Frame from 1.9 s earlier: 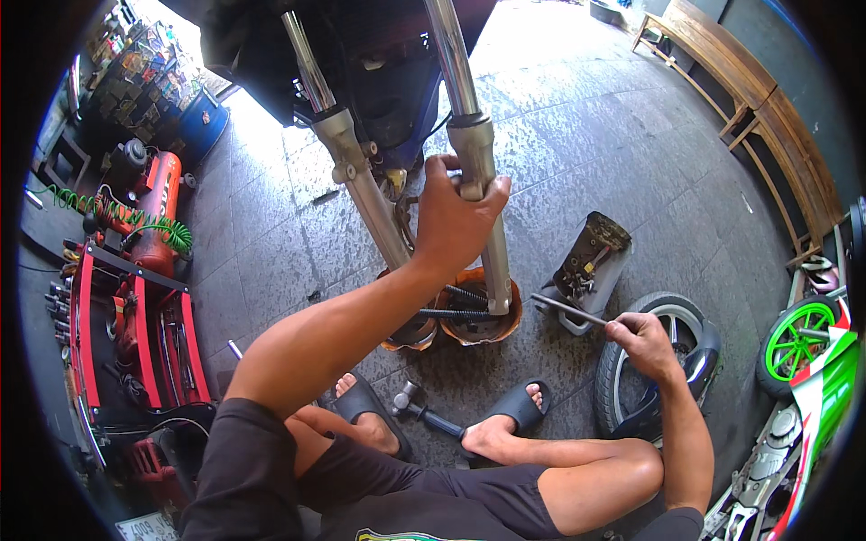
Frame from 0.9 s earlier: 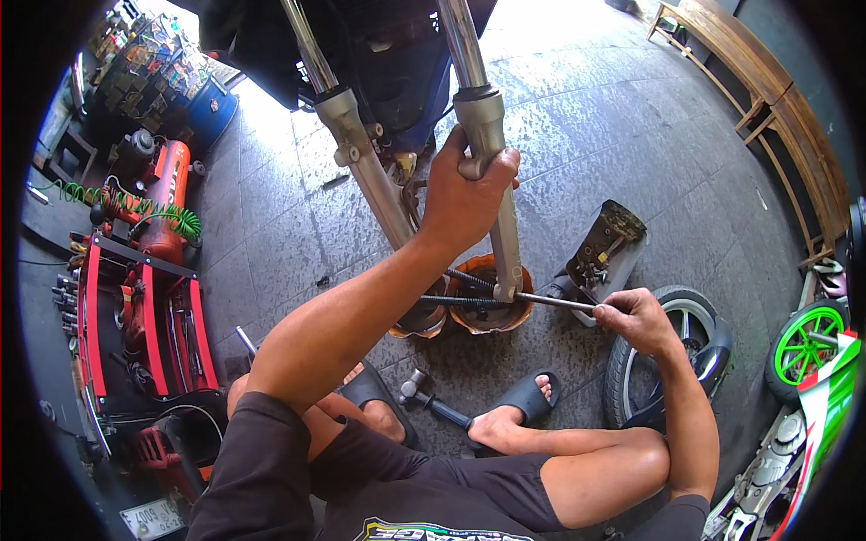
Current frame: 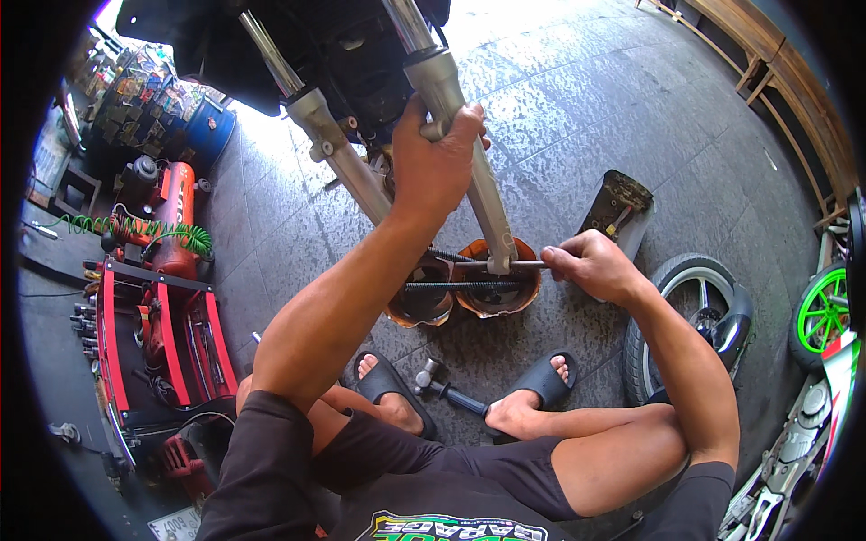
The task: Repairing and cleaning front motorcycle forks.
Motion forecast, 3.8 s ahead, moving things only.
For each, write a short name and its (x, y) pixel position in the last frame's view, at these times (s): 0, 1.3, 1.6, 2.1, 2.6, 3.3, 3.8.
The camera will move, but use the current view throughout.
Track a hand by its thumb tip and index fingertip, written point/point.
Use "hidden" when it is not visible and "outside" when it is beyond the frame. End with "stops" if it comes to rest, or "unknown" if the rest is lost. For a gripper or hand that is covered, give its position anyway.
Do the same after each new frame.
steel axle rod: (514, 265) (466, 257) (466, 257) (461, 254) (454, 256) stops
silver fork leg: (472, 165) (467, 156) (465, 152) (459, 152) (460, 143) stops
left hand: (479, 107)/(463, 101) (474, 90)/(459, 83) (474, 86)/(458, 82) (466, 95)/(439, 86) (336, 143)/(316, 149) (385, 164)/(377, 173) (390, 166)/(380, 167)
right hand: (544, 255)/(556, 275) (505, 207)/(517, 258) (512, 200)/(521, 255) (507, 204)/(517, 226) (504, 206)/(499, 213) (485, 221)/(493, 223) (517, 183)/(482, 217)

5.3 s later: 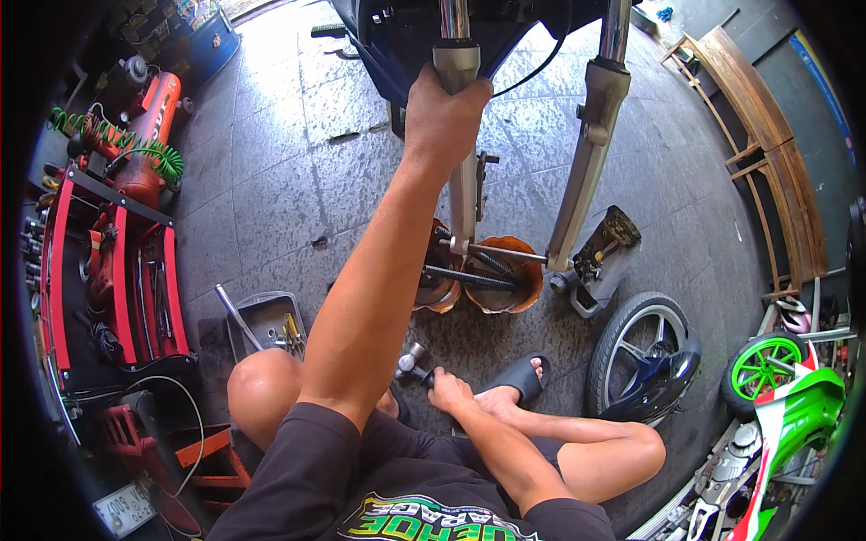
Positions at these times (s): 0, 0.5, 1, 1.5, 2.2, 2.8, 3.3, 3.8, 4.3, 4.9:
black-handled hammer: (426, 376) (486, 350) (501, 260) (535, 211) (505, 263) (544, 192) (595, 133) (621, 131) (594, 185) (442, 377)
silver fork leg with caliper mounts: (461, 156) (459, 140) (473, 143) (473, 142) (474, 150) (469, 143) (469, 143) (469, 146) (463, 141) (455, 158)
left hand: (487, 86)/(464, 77) (508, 47)/(490, 52) (512, 29)/(494, 47) (507, 35)/(495, 52) (505, 28)/(491, 55) (510, 37)/(493, 56) (508, 34)/(489, 52) (507, 32)/(491, 55) (509, 38)/(486, 58) (505, 76)/(470, 66)
right hand: (432, 390)/(441, 377) (482, 379)/(498, 364) (513, 289)/(531, 286) (542, 256)/(560, 257) (533, 269)/(558, 269) (554, 240)/(574, 247) (597, 218)/(612, 226) (608, 223)/(617, 231) (581, 251)/(592, 254) (446, 388)/(456, 376)

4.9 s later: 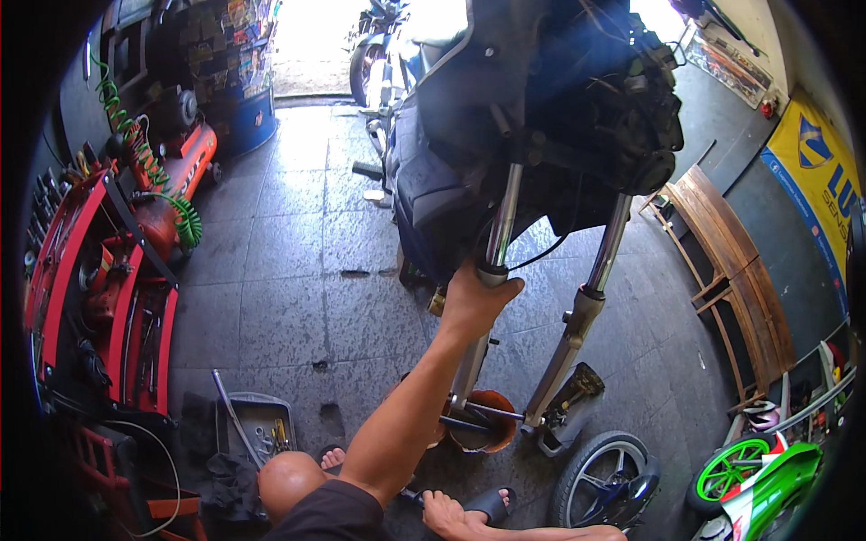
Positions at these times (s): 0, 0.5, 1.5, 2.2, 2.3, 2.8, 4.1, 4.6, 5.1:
silver fork leg: (563, 357) (563, 357) (563, 357) (563, 357) (563, 357) (563, 357) (563, 354) (568, 337) (576, 328)
silver fork leg with caliper mounts: (476, 345) (475, 343) (448, 331) (446, 327) (451, 329) (458, 328) (467, 332) (470, 318) (474, 304)
left hand: (519, 280)/(492, 264) (510, 293)/(498, 283) (468, 313)/(458, 310) (462, 317)/(456, 312) (470, 317)/(463, 314) (484, 319)/(473, 317) (494, 320)/(478, 314) (496, 302)/(483, 310) (501, 288)/(488, 297)
right hand: (419, 509)/(429, 500) (516, 434)/(522, 431) (541, 492)/(544, 482) (546, 520)/(553, 498) (540, 522)/(547, 502) (516, 517)/(523, 511) (533, 383)/(546, 367) (531, 359)/(537, 369) (546, 319)/(554, 327)

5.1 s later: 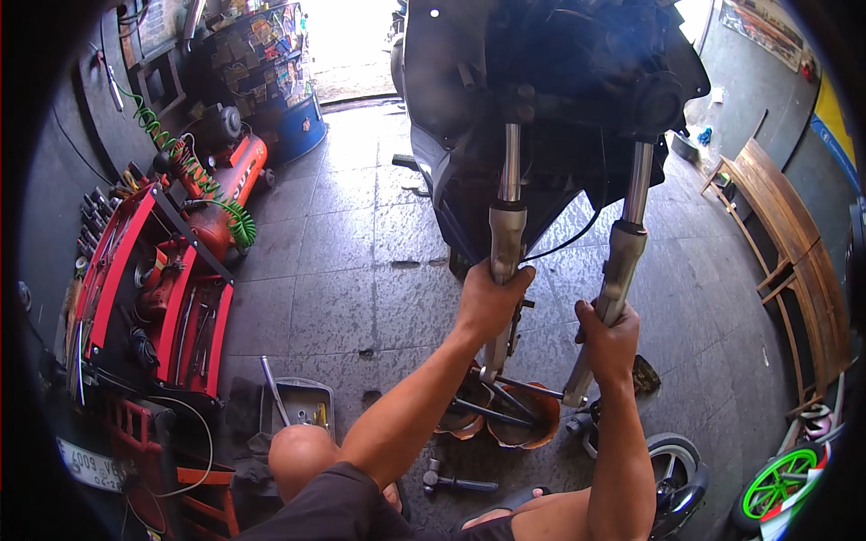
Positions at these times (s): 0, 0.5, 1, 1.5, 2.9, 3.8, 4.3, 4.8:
silver fork leg: (606, 311) (599, 339) (613, 290) (601, 333) (605, 324) stops
silver fork leg with caliper mounts: (502, 287) (501, 323) (506, 270) (500, 316) (522, 304) (528, 311) stops
left hand: (529, 268)/(518, 279) (527, 304)/(520, 302) (530, 250)/(518, 261) (525, 303)/(518, 313) (543, 292)/(527, 292) (547, 301)/(527, 301) stops
right hand: (581, 303)/(590, 312) (576, 334)/(584, 340) (586, 283)/(595, 291) (578, 329)/(586, 334) (681, 82)/(675, 67) (693, 109)/(684, 106) (688, 74)/(681, 60) outside

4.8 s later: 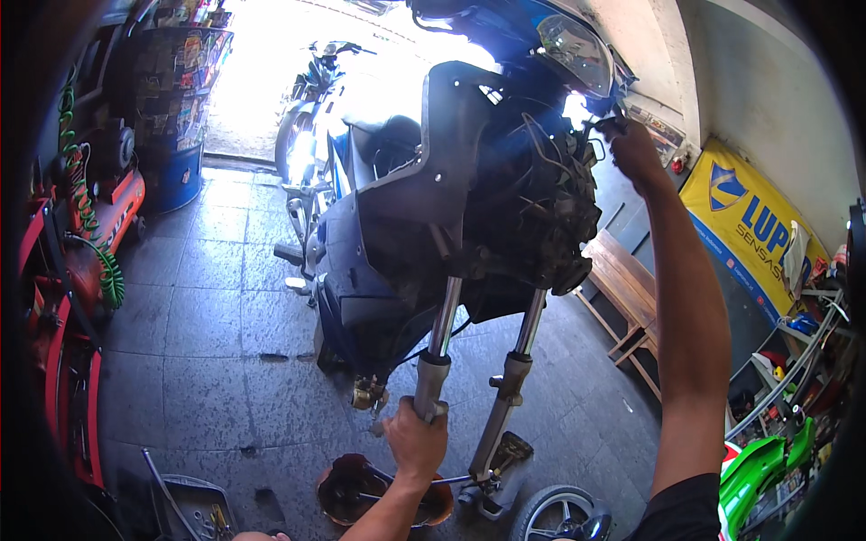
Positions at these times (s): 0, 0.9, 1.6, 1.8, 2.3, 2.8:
silver fork leg with caliper mounts: (422, 417) (415, 413) (408, 416) (408, 416) (406, 412) (402, 423)
T-handle socket wrench: (604, 127) (653, 303) (549, 471) (514, 484) (542, 492) (542, 492)
left hand: (441, 408)/(420, 405) (435, 408)/(411, 400) (381, 451)/(355, 432) (374, 456)/(350, 440) (437, 387)/(404, 369) (421, 400)/(399, 386)
right hand: (602, 125)/(596, 125) (709, 235)/(702, 235) (556, 456)/(555, 452) (509, 504)/(510, 500) (498, 461)/(494, 438) (460, 434)/(468, 435)

